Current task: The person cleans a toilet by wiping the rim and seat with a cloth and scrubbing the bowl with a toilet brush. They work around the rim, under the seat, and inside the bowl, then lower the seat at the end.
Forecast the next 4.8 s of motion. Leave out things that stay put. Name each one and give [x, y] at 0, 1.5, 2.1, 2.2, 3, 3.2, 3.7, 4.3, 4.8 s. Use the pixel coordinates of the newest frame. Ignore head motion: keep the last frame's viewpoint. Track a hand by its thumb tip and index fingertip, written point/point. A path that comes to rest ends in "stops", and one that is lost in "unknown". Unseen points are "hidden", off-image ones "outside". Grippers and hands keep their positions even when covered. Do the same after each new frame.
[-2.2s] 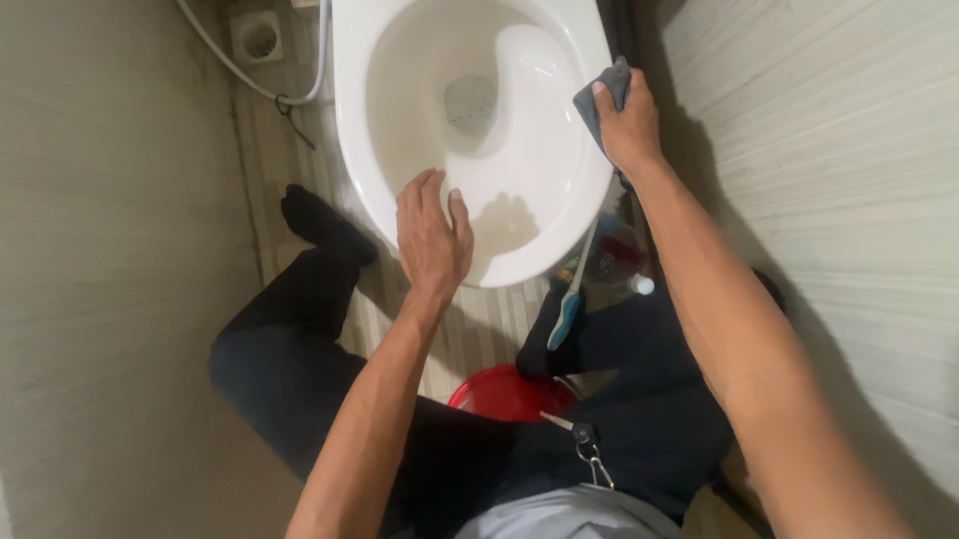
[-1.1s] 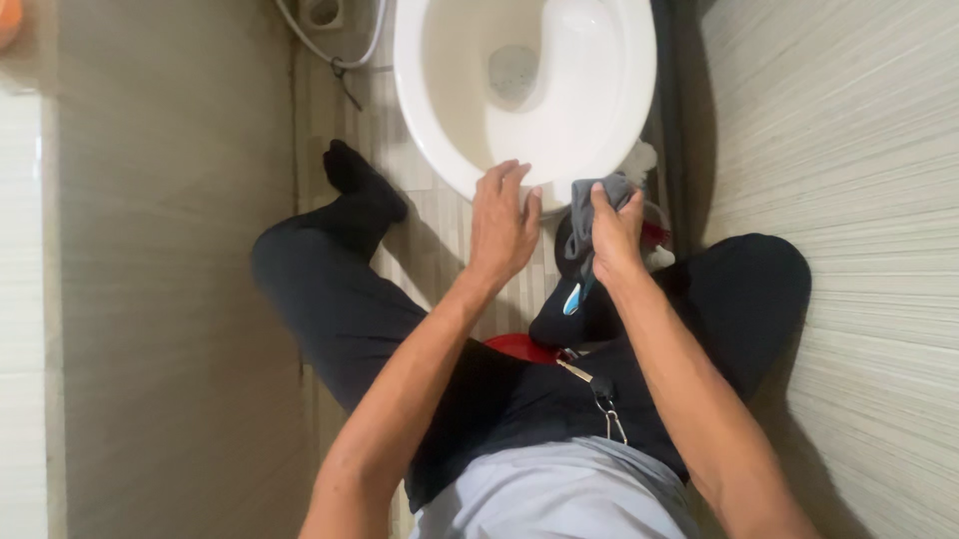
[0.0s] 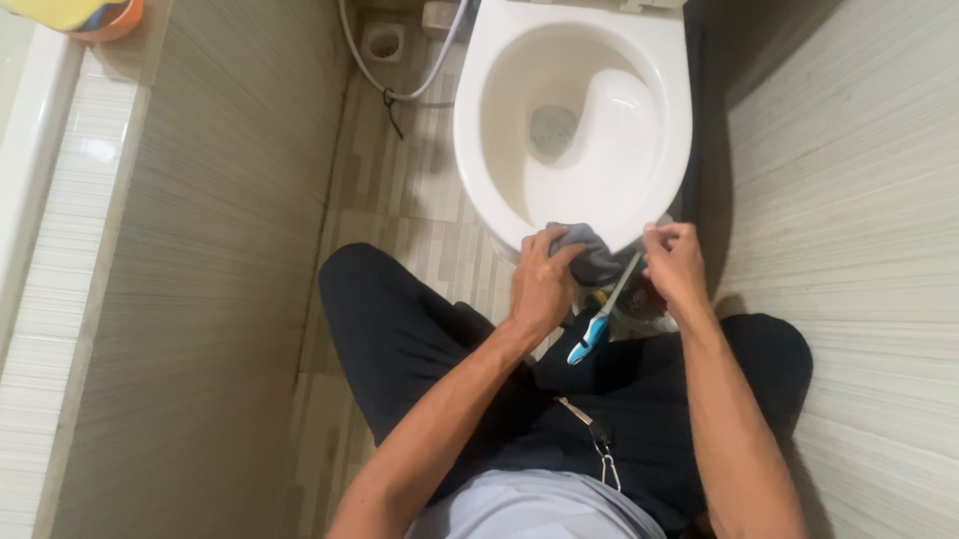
dark grey cloth: [581, 252] [482, 90] [490, 26] [489, 18] outside outside outside outside outside
left hand: [566, 273]/[581, 248] [472, 111]/[460, 67] [477, 39]/outside [477, 33]/outside outside outside outside outside outside
right hand: [648, 228]/[661, 232] [648, 159]/[664, 142] [642, 161]/[660, 144] [642, 162]/[661, 143] [635, 164]/[657, 146] [634, 165]/[655, 150] [632, 162]/[656, 146] [630, 165]/[655, 147] [620, 80]/[656, 24]

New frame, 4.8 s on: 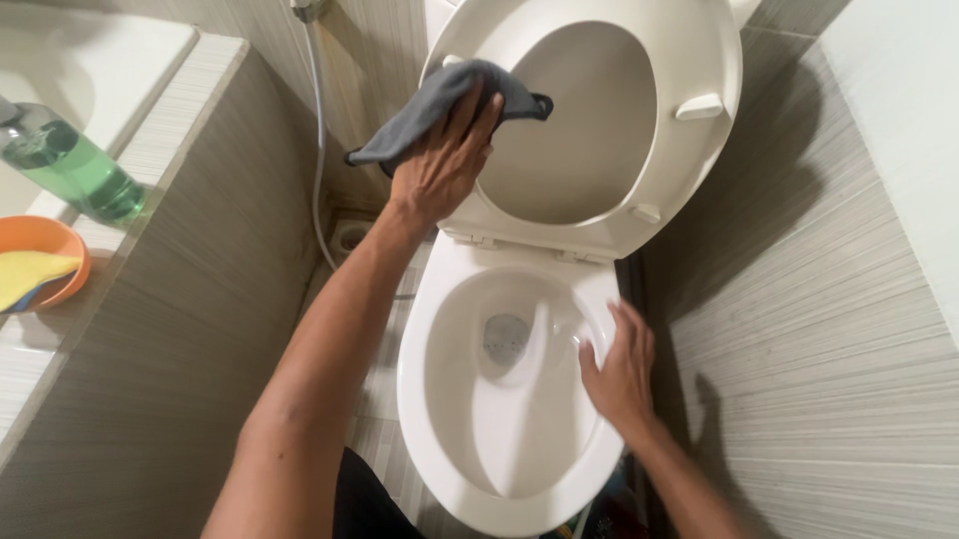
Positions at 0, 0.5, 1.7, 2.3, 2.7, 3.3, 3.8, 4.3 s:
dark grey cloth: [447, 105] [515, 2] [578, 58] [666, 85] [658, 57] [520, 59] [510, 53] [606, 58]
left hand: [489, 146]/[498, 94] [520, 47]/outside outside outside outside outside outside outside
right hand: [584, 345]/[613, 300] [540, 117]/[543, 35] [654, 16]/outside [669, 109]/[679, 75] [666, 90]/[680, 33] [531, 34]/outside [516, 45]/[499, 21] [642, 26]/[634, 23]

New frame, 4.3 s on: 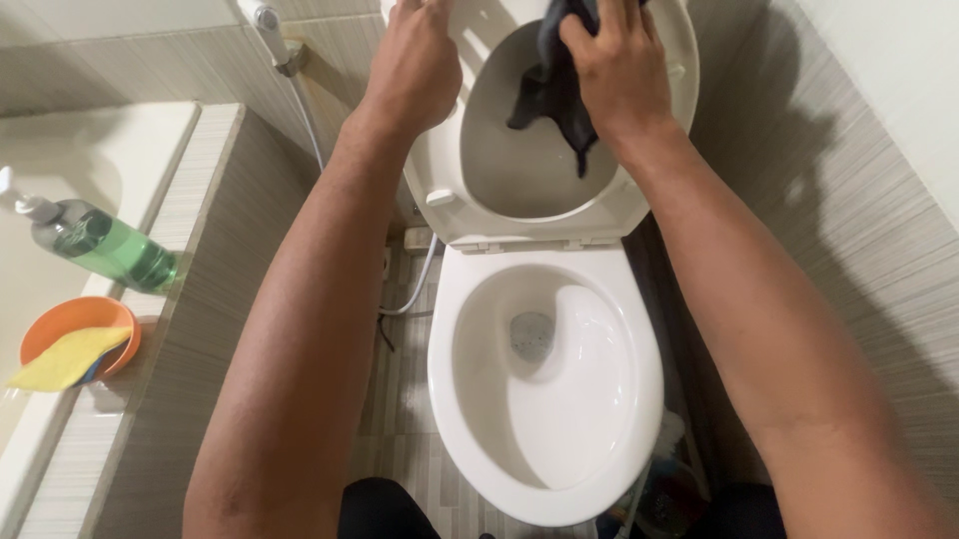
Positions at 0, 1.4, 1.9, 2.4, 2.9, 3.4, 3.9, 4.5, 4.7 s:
dark grey cloth: [562, 78] [647, 107] [632, 142] [649, 135] [626, 191] [624, 196] [611, 219] [605, 233] [601, 238]
left hand: [431, 48]/[450, 2] [445, 52]/[450, 19] [452, 57]/outside [449, 63]/[450, 10] [448, 72]/[443, 0] [455, 78]/[446, 10] [461, 79]/[453, 42] [465, 87]/[451, 52] [469, 84]/[455, 53]
right hand: [589, 41]/[580, 40] [648, 98]/[667, 72] [648, 139]/[653, 113] [653, 148]/[648, 133] [635, 191]/[636, 175] [625, 200]/[645, 182] [617, 221]/[627, 198] [602, 247]/[603, 228] [576, 256]/[596, 237]

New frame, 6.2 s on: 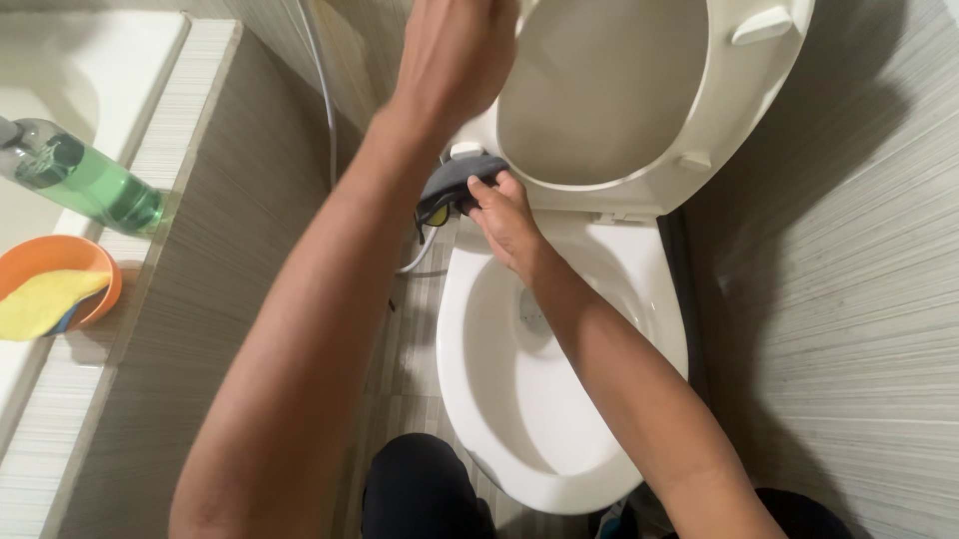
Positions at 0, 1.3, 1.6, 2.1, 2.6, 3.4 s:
dark grey cloth: [457, 183] [423, 129] [429, 124] [435, 31] outside outside
left hand: [490, 5]/[493, 2] [455, 165]/[461, 130] [450, 149]/[461, 123] [465, 49]/[466, 15] outside outside
right hand: [473, 175]/[467, 164] [680, 31]/outside [696, 22]/outside [694, 19]/outside [693, 10]/outside [719, 40]/outside

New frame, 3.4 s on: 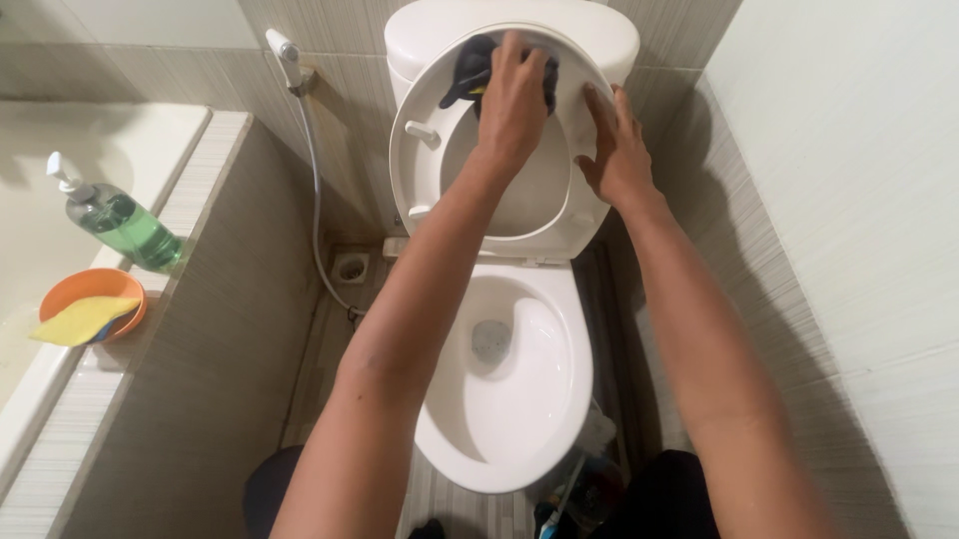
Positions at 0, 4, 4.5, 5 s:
dark grey cloth: [491, 72] [524, 241] [483, 241] [458, 218]
right hand: [579, 166]/[590, 88] [513, 247]/[522, 244] [456, 237]/[458, 231] [408, 196]/[398, 200]

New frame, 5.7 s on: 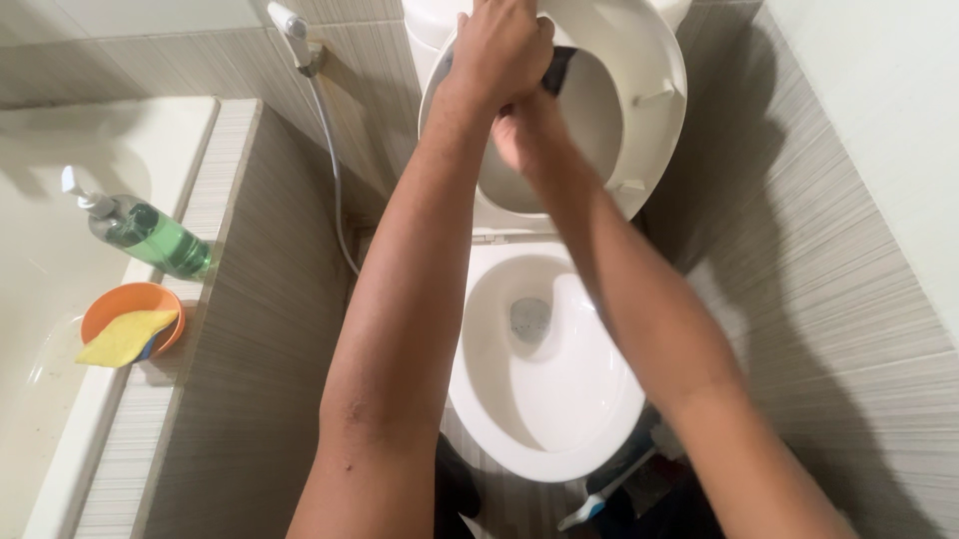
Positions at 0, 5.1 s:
dark grey cloth: [551, 69] [664, 383]
right hand: [507, 60]/[490, 49] [693, 422]/[709, 390]

